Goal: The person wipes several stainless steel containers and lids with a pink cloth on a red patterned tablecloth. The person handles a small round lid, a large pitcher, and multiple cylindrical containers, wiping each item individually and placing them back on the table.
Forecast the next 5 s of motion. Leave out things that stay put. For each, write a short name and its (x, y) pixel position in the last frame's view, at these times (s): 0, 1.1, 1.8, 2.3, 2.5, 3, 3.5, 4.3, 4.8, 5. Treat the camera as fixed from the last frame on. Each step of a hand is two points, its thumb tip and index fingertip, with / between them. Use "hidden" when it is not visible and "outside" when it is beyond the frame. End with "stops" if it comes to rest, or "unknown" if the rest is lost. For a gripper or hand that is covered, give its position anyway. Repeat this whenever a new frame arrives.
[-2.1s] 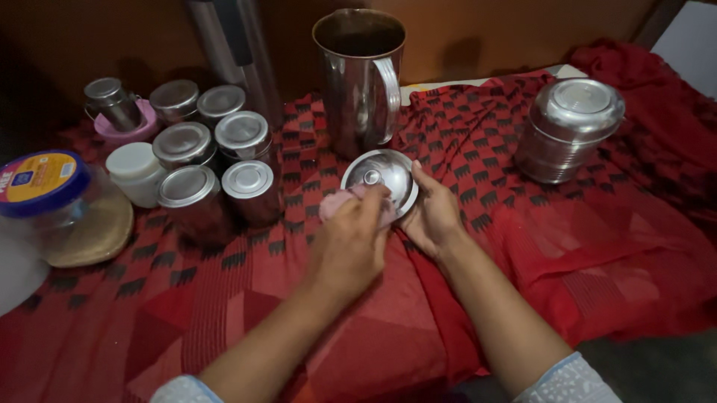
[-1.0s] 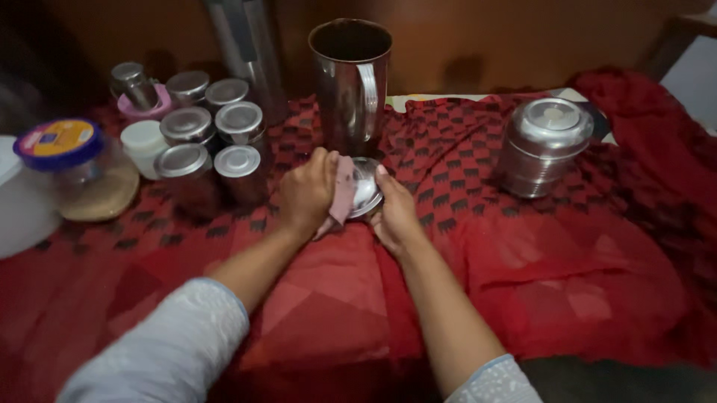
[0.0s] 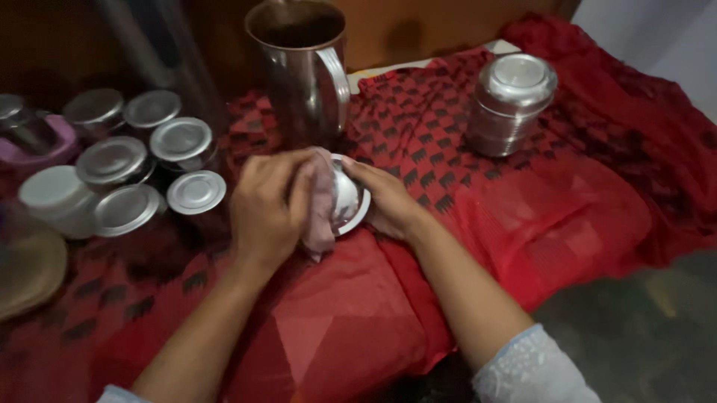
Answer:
round steel lid with knob: (343, 195) (333, 192) (325, 196) (331, 201) (336, 200) (325, 201) (309, 183) (301, 180) (308, 195) (308, 191)
pink cloth: (319, 204) (312, 212) (282, 191) (315, 157) (312, 167) (322, 174) (331, 181) (261, 187) (325, 170) (329, 192)
left hand: (309, 173)/(309, 154) (324, 183)/(306, 183) (280, 160)/(275, 151) (314, 169)/(320, 162) (330, 185)/(331, 179) (296, 200)/(285, 210) (339, 223)/(355, 192) (257, 174)/(252, 158) (272, 172)/(256, 153) (279, 177)/(255, 148)
right hand: (351, 162)/(327, 165) (329, 154)/(310, 171) (335, 152)/(313, 168) (349, 139)/(317, 168) (351, 139)/(319, 162) (343, 147)/(324, 173) (344, 142)/(324, 173) (312, 210)/(308, 185) (348, 170)/(331, 154) (340, 181)/(324, 170)

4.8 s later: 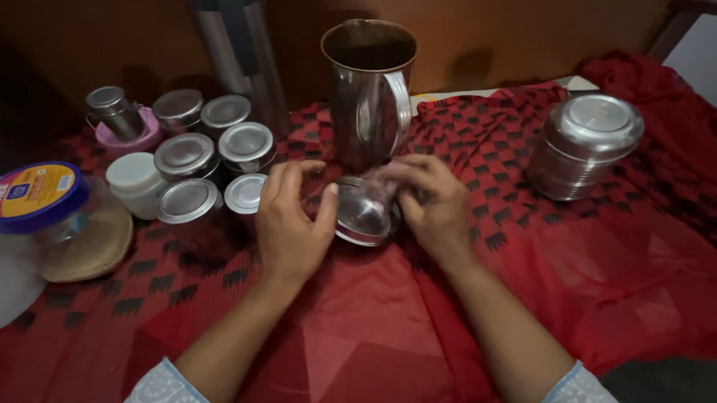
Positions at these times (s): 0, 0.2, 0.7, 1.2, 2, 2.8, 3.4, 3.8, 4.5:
round steel lid with knob: (363, 210) (364, 207) (349, 231) (344, 230) (346, 224) (334, 232) (337, 236) (338, 234) (343, 245)
pink cloth: (382, 188) (381, 209) (335, 233) (341, 236) (350, 227) (337, 220) (326, 215) (323, 223) (333, 278)
left hand: (334, 185)/(321, 164) (339, 189)/(320, 159) (323, 173)/(365, 181) (339, 177)/(360, 170) (337, 173)/(361, 180) (325, 165)/(361, 188) (320, 155)/(362, 190) (314, 154)/(364, 194) (339, 171)/(368, 206)
right hand: (405, 191)/(391, 173) (394, 200)/(380, 188) (339, 237)/(327, 219) (338, 253)/(344, 238) (355, 229)/(344, 210) (345, 228)/(329, 214) (339, 215)/(332, 190) (340, 243)/(307, 226) (330, 257)/(338, 237)

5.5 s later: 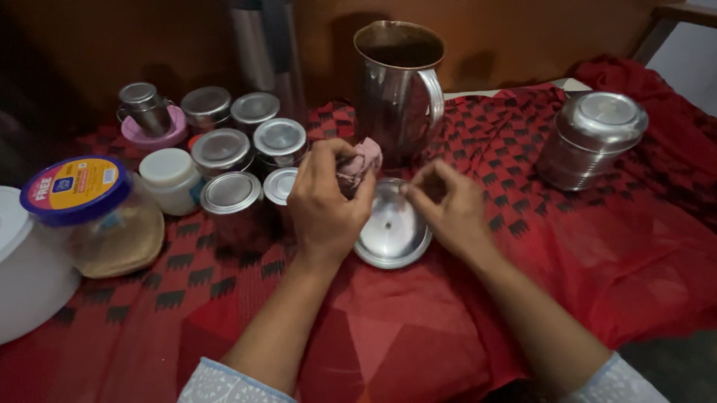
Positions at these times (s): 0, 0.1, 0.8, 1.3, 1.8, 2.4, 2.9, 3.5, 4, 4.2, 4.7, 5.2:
round steel lid with knob: (391, 224) (397, 207) (397, 209) (395, 201) (358, 109) (393, 12) (401, 40) (463, 39) (567, 37) (572, 39) stops
pink cloth: (358, 165) (357, 161) (383, 195) (343, 156) (321, 151) (294, 146) (302, 149) (339, 189) (378, 186) (378, 192) (334, 196) (378, 209)
large steel pitcher: (398, 93) (398, 93) (398, 93) (398, 93) (398, 93) (398, 93) (398, 93) (453, 100) (544, 100) (549, 101) (543, 102) (543, 102)
small steel canister: (281, 194) (281, 194) (281, 194) (281, 194) (281, 194) (281, 194) (281, 194) (281, 194) (281, 194) (281, 194) (290, 195) (298, 196)
left hand: (371, 167)/(350, 151) (367, 171)/(349, 159) (389, 213)/(383, 196) (337, 160)/(354, 153) (308, 125)/(323, 124) (263, 92)/(287, 68) (268, 87)/(297, 62) (324, 143)/(350, 124) (372, 141)/(398, 130) (369, 141)/(395, 132) (334, 150)/(327, 133) (322, 194)/(277, 161)
right hand: (407, 189)/(416, 186) (417, 174)/(426, 168) (408, 182)/(404, 181) (426, 170)/(410, 154) (375, 132)/(381, 120) outside (410, 13)/outside (468, 86)/(451, 105) (547, 64)/(526, 83) (550, 68)/(548, 84) (343, 179)/(342, 141) (399, 172)/(381, 186)

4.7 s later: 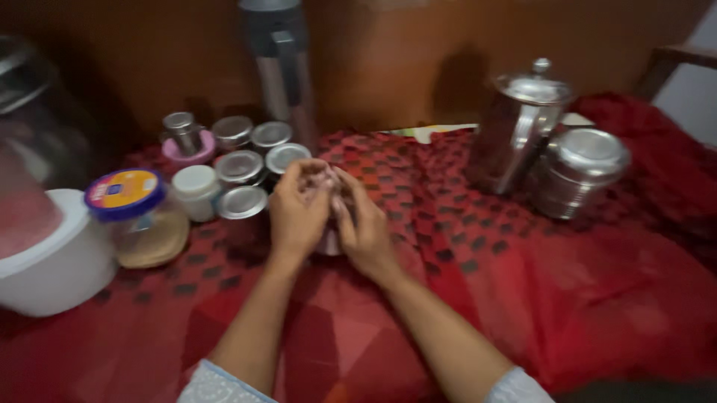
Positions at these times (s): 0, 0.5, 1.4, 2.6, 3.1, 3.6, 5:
pink cloth: (328, 213) (370, 229) (384, 235) (387, 215) (374, 214) (369, 202) (387, 201)
small steel canister: (294, 212) (299, 211) (422, 204) (385, 211) (390, 210) (382, 220) hidden
left hand: (330, 175)/(326, 161) (321, 211)/(285, 181) (366, 225)/(365, 217) (399, 229)/(408, 214) (420, 242)/(427, 224) (377, 197)/(371, 189) (403, 208)/(404, 194)
right hand: (336, 199)/(339, 168) (390, 198)/(376, 210) (396, 221)/(425, 186) (378, 237)/(388, 205) (385, 243)/(380, 226) (372, 247)/(385, 204) (377, 240)/(386, 214)

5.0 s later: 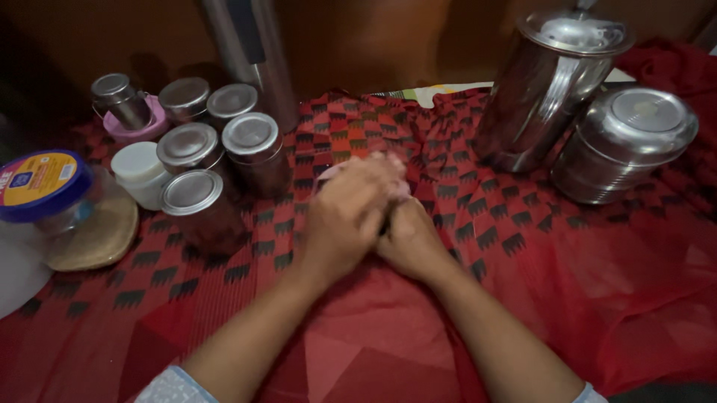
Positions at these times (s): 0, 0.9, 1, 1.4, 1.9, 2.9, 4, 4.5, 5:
pink cloth: (370, 179) (387, 201) (400, 208) (386, 187) (361, 181) (421, 176) (396, 232) (391, 202) (398, 201)
small steel canister: hidden (373, 186) (375, 188) (376, 194) (376, 201) hidden (436, 153) (365, 183) (325, 174)
left hand: (389, 188)/(391, 169) (381, 203)/(380, 191) (400, 220)/(400, 204) (390, 189)/(364, 186) (403, 211)/(353, 169) (453, 207)/(412, 124) (402, 181)/(408, 140) (381, 173)/(389, 154) (323, 150)/(337, 143)
right hand: (363, 223)/(373, 191) (368, 221)/(374, 200) (373, 217)/(370, 201) (371, 218)/(376, 202) (373, 226)/(380, 180) (457, 169)/(410, 142) (453, 148)/(440, 140) (401, 179)/(371, 180) (433, 182)/(408, 164)

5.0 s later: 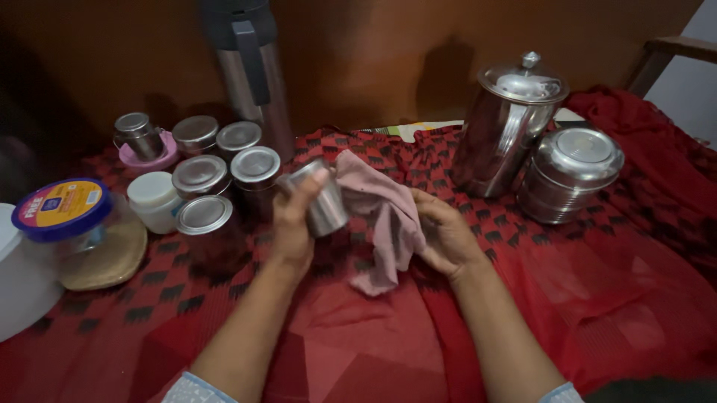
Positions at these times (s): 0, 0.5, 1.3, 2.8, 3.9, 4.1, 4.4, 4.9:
pink cloth: (381, 222) (329, 193) (360, 210) (363, 220) (368, 248) (311, 248) (362, 252) (346, 218)
small steel canister: (317, 198) (300, 196) (332, 180) (319, 207) (326, 205) (372, 232) (332, 202) hidden
left hand: (316, 177)/(328, 171) (314, 180)/(334, 175) (327, 184)/(319, 170) (335, 182)/(311, 175) (349, 189)/(321, 167) (408, 239)/(362, 201) (367, 190)/(316, 171) (306, 186)/(348, 205)
right hand: (410, 204)/(389, 189) (320, 268)/(332, 209) (351, 245)/(345, 211) (368, 255)/(355, 202) (426, 200)/(337, 208) (425, 200)/(348, 201) (372, 212)/(346, 213) (333, 247)/(337, 214)

